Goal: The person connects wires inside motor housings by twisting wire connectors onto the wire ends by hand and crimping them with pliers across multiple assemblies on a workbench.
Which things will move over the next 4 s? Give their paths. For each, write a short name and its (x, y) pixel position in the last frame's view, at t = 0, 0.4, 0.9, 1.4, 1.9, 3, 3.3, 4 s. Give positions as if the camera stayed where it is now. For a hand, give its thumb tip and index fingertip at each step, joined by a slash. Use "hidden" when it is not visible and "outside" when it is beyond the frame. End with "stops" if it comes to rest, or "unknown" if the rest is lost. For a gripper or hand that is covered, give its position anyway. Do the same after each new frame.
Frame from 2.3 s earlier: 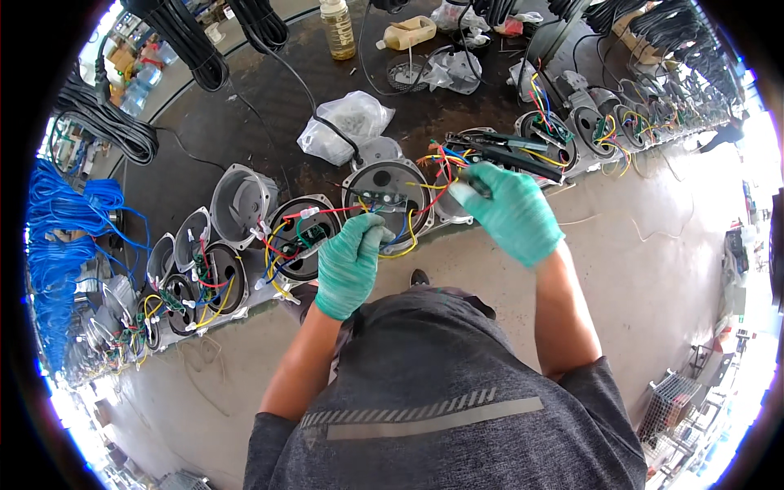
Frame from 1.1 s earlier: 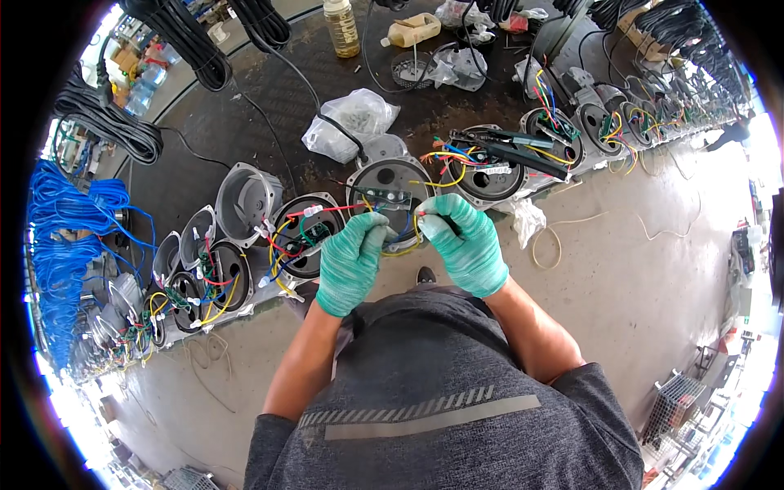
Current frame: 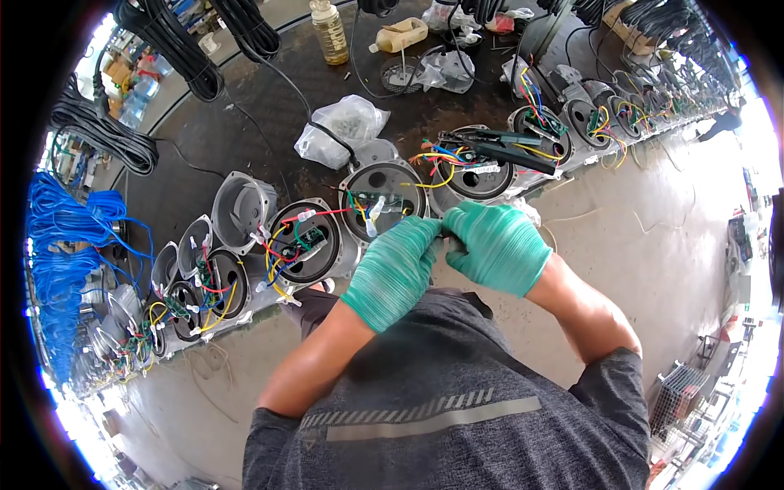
left hand: (438, 246)/(444, 227) (419, 247)/(434, 239) (427, 239)/(429, 230) (424, 247)/(424, 231) (382, 223)/(370, 210) (380, 215)/(381, 207) (378, 214)/(380, 205) (386, 237)/(380, 214)
right hand: (454, 249)/(455, 232) (443, 243)/(445, 228) (504, 252)/(507, 247) (449, 232)/(445, 223) (440, 211)/(435, 198) (406, 208)/(392, 201) (404, 208)/(400, 201) (389, 222)/(391, 211)

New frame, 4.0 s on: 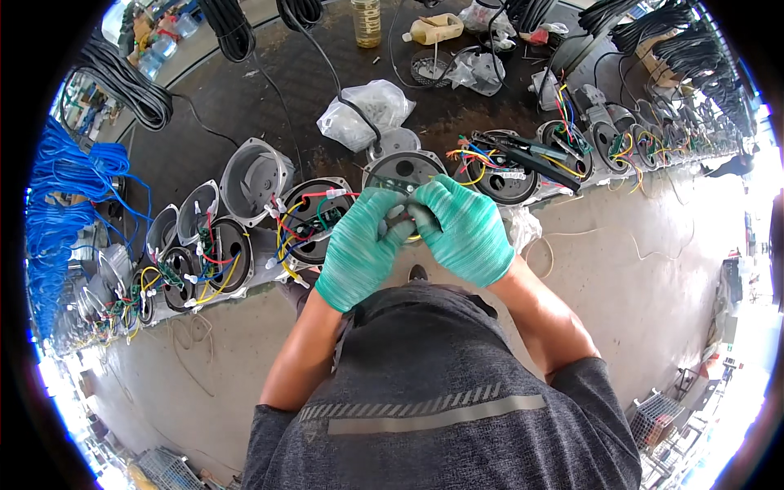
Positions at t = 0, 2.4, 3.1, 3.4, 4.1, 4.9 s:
small green circuit board with coloured wires: (397, 186) (404, 188) (408, 189) (409, 188) (413, 190) (416, 193)
left hand: (406, 227)/(404, 202) (396, 228)/(404, 215) (397, 225)/(403, 215) (398, 227)/(403, 216) (398, 243)/(403, 230) (419, 246)/(428, 229)
right hand: (414, 212)/(417, 202) (418, 241)/(414, 231) (443, 373)/(465, 338) (457, 397)/(469, 358) (430, 210)/(437, 185) (378, 114)/(378, 111)

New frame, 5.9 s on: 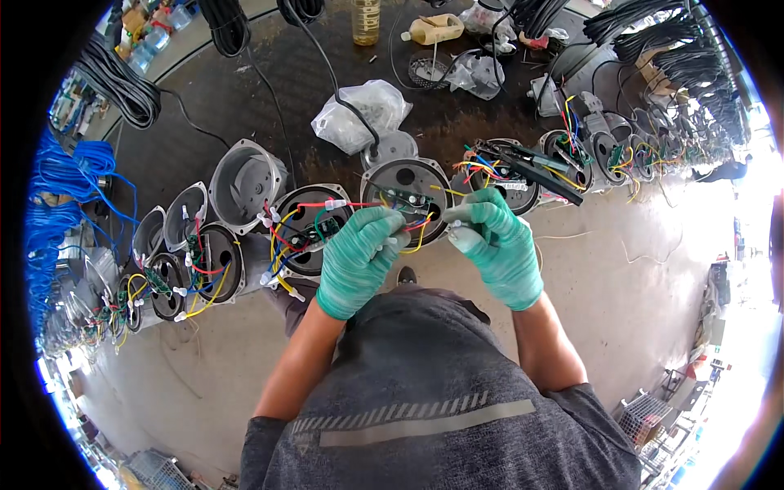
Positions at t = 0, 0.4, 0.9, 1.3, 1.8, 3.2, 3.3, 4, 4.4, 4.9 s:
black-handled crimping pliers: (535, 171) (535, 171) (535, 171) (535, 171) (529, 159) (512, 215) (533, 193) (514, 156) (517, 157) (521, 159)
small translucent wire connector: (454, 224) (420, 219) (401, 231) (407, 226) stops
right hand: (452, 233)/(448, 216) (425, 224)/(420, 210) (411, 233)/(411, 222) (502, 193)/(510, 143) (547, 189)/(528, 133) (517, 238)/(504, 172) (531, 220)/(522, 151) (521, 191)/(508, 130) (419, 174)/(422, 159) (404, 173)/(395, 180)

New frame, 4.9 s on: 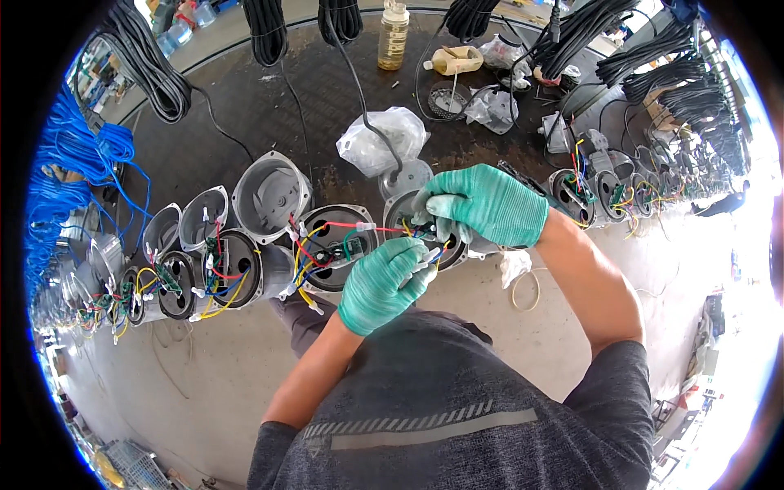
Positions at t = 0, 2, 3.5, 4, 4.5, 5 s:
grey metal motor cap with power cord: (405, 180) (405, 180) (465, 137) (430, 171) (425, 164) (422, 170)
left hand: (427, 271)/(427, 251) (443, 274)/(446, 249) (386, 179)/(401, 87) (403, 151)/(362, 84) (402, 149)/(368, 100) (400, 152)/(366, 107)
right hand: (430, 204)/(419, 209) (405, 205)/(399, 207) outside (624, 83)/(570, 66) (442, 270)/(462, 198) (472, 257)/(471, 245)

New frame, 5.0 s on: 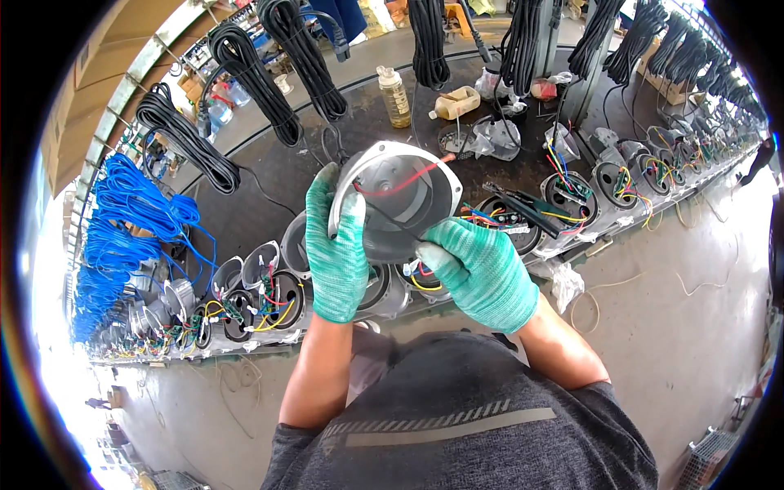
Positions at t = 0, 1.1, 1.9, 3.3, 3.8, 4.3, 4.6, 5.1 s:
small green circuit board with coloured wires: (425, 268) (425, 268) (425, 268) (433, 252) (428, 252) (428, 253) (427, 261) (429, 263)
left hand: (354, 191)/(339, 167) (358, 196)/(334, 162) (377, 205)/(387, 206) (416, 243)/(416, 236) (417, 240)/(417, 233) (419, 243)/(423, 236) (421, 252)/(422, 243) (423, 252)/(425, 241)
right hand: (421, 254)/(424, 247) (369, 157)/(373, 158) (389, 169)/(403, 170) (458, 265)/(458, 260) (450, 240)/(429, 232) (432, 241)/(430, 229) (428, 247)/(435, 236) (435, 240)/(430, 256)

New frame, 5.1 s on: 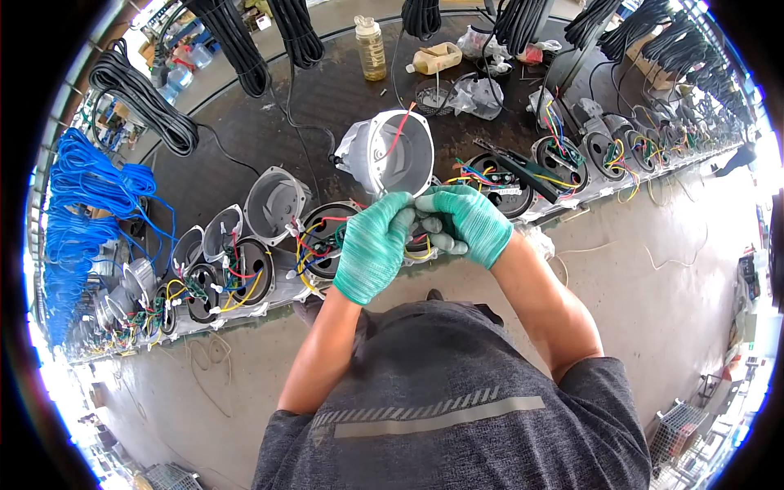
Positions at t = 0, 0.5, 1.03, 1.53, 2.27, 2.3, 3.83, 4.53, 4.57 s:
grey metal motor cap with power cord: (392, 154) (396, 154) (401, 153) (401, 155) (382, 157) (384, 157) (404, 165) (390, 155) (386, 157)
left hand: (408, 212)/(410, 200) (405, 212)/(410, 204) (405, 215)/(410, 207) (404, 217)/(410, 206) (408, 223)/(407, 206) (409, 225)/(408, 209) (430, 234)/(425, 216) (414, 220)/(414, 211) (411, 220)/(412, 210)
right hand: (423, 199)/(417, 217) (433, 216)/(427, 199) (441, 205)/(437, 191) (437, 208)/(435, 201) (429, 172)/(423, 162) (433, 154)/(426, 143) (389, 151)/(386, 152) (440, 116)/(444, 108) (445, 128)/(449, 121)

